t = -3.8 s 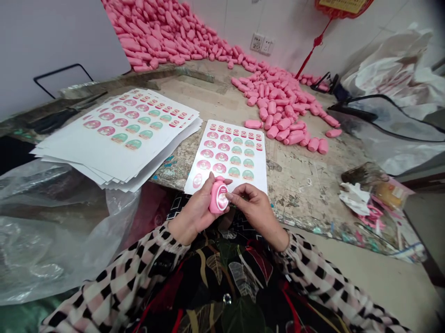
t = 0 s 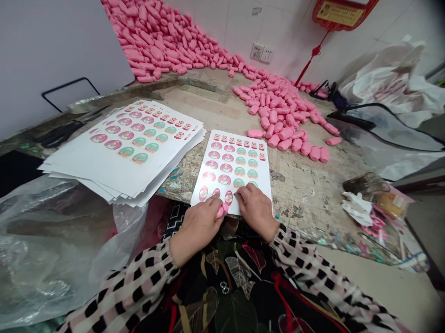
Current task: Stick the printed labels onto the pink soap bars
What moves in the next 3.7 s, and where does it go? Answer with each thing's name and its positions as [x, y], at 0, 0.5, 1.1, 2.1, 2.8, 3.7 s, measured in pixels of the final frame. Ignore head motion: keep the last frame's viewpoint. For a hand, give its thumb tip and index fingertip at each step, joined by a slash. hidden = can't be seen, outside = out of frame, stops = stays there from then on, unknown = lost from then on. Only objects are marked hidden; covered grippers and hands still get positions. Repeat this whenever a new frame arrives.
pink soap bar: [222, 211] [223, 209] [229, 223] hidden [217, 213] [211, 208]
oval pink label: [229, 198] [229, 198] [229, 198] [229, 194] [231, 187] [212, 210]
left hand: [223, 212]/[224, 206] [225, 210]/[223, 201] [228, 222]/[235, 207] [226, 221]/[238, 203] [226, 215]/[227, 197] [205, 183]/[224, 190]
right hand: [239, 194]/[239, 196] [239, 193]/[239, 196] [238, 196]/[238, 198] [234, 190]/[237, 194] [237, 186]/[241, 191] [219, 208]/[225, 210]

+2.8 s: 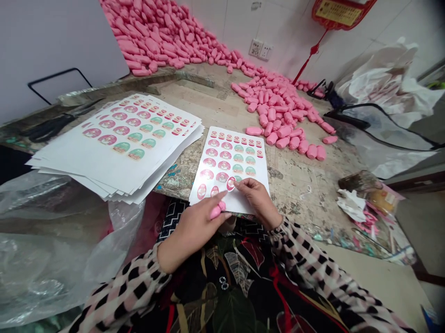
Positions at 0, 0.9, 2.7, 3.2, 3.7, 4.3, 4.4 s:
pink soap bar: [217, 210] [211, 205] hidden [43, 264] hidden hidden hidden
pink soap bar: hidden hidden hidden hidden [259, 163] [191, 204] [194, 206]
oval pink label: [231, 184] [213, 206] hidden [50, 264] hidden hidden hidden
left hand: [226, 212]/[226, 193] [205, 180]/[223, 187] unknown
right hand: [237, 183]/[240, 188] [219, 204]/[224, 207] [280, 141]/[281, 141] [280, 143]/[284, 139] [260, 167]/[262, 156] [233, 197]/[229, 191] [234, 193]/[231, 187]

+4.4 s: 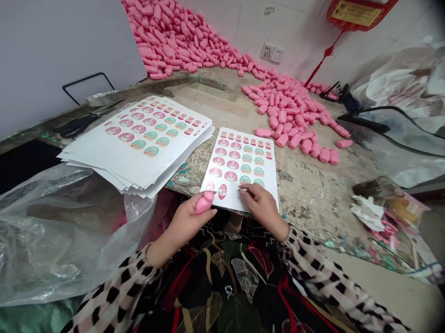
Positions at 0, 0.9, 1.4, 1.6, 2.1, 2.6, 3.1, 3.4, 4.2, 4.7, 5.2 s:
pink soap bar: [204, 203] [220, 216] [221, 215] [222, 215] [222, 216] [222, 216] [221, 216] [221, 216] [215, 204] stops
oval pink label: [222, 191] [222, 191] [222, 191] [222, 191] [222, 191] [223, 192] [227, 186] [226, 193] [220, 204] [219, 207] [219, 207]
left hand: [215, 209]/[215, 196] [213, 219]/[228, 201] [216, 216]/[230, 201] [217, 216]/[231, 200] [218, 216]/[232, 197] [216, 216]/[230, 197] [216, 216]/[231, 201] [217, 217]/[231, 199] [210, 183]/[227, 192] stops
right hand: [242, 192]/[239, 186] [232, 188]/[233, 191] [232, 192]/[231, 195] [231, 193]/[230, 196] [227, 191]/[232, 194] [227, 191]/[231, 194] [233, 186]/[237, 189] [231, 193]/[235, 196] [229, 203]/[233, 205] [227, 207]/[230, 208] [226, 207]/[229, 210]

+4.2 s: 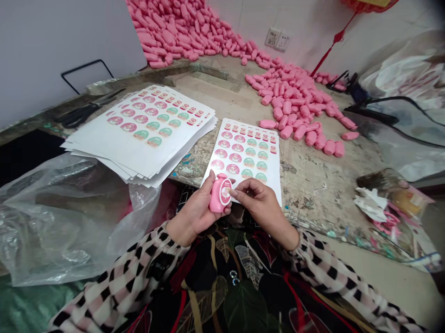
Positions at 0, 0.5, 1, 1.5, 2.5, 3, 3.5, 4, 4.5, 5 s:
pink soap bar: [220, 193] [220, 194] [220, 195] [213, 187] [222, 196] [222, 196] [222, 197] [221, 198] [212, 194] [231, 210]
oval pink label: [225, 192] [224, 196] [223, 196] [225, 203] [223, 197] [223, 198] [223, 199] [222, 202] [213, 194] [230, 212]
left hand: [215, 172]/[231, 181] [216, 174]/[228, 179] [217, 173]/[229, 180] [209, 170]/[222, 175] [219, 175]/[229, 181] [218, 175]/[229, 181] [221, 175]/[230, 182] [232, 192]/[230, 187] [216, 185]/[216, 179] [232, 199]/[236, 194]
right hand: [234, 191]/[238, 194] [231, 195]/[234, 198] [231, 196]/[234, 199] [230, 201]/[236, 205] [231, 197]/[234, 199] [230, 197]/[233, 199] [230, 200]/[231, 200] [229, 202]/[232, 206] [236, 202]/[238, 207] [230, 215]/[242, 202]

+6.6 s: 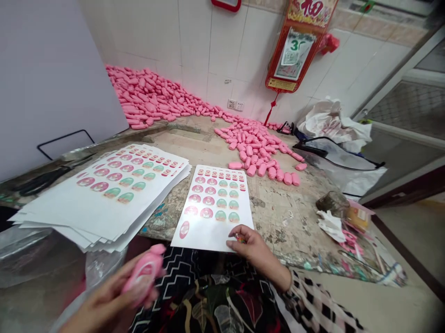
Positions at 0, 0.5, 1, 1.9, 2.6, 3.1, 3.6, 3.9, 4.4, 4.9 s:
pink soap bar: hidden hidden [252, 175] [165, 265] [194, 252] [196, 252] stops
right hand: [228, 243]/[232, 237] [254, 171]/[257, 174] [253, 169]/[256, 167] [215, 225]/[214, 214] [203, 220]/[203, 220] [200, 220]/[203, 221] [200, 222]/[201, 223] [200, 224]/[200, 227] [197, 222]/[200, 226] [193, 223]/[201, 223]

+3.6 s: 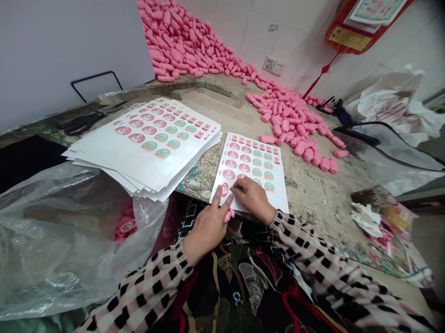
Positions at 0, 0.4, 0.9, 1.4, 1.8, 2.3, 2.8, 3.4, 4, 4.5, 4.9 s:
pink soap bar: [229, 216] [229, 216] [229, 216] [230, 216] [230, 216] [230, 216] [215, 218] [216, 204] stops
oval pink label: [225, 190] [225, 190] [222, 190] [222, 190] [221, 190] [224, 187] [236, 184] [217, 210] [215, 215] stops
left hand: [225, 218]/[233, 197] [225, 217]/[234, 196] [226, 216]/[234, 194] [223, 218]/[233, 196] [224, 218]/[233, 198] [223, 219]/[233, 198] [224, 220]/[223, 199] [214, 184]/[224, 192] stops
right hand: [234, 189]/[234, 190] [234, 190]/[233, 193] [231, 188]/[233, 192] [228, 188]/[234, 190] [227, 188]/[237, 188] [231, 185]/[239, 186] [241, 183]/[247, 185] [226, 205]/[233, 203] [224, 209]/[230, 206] stops

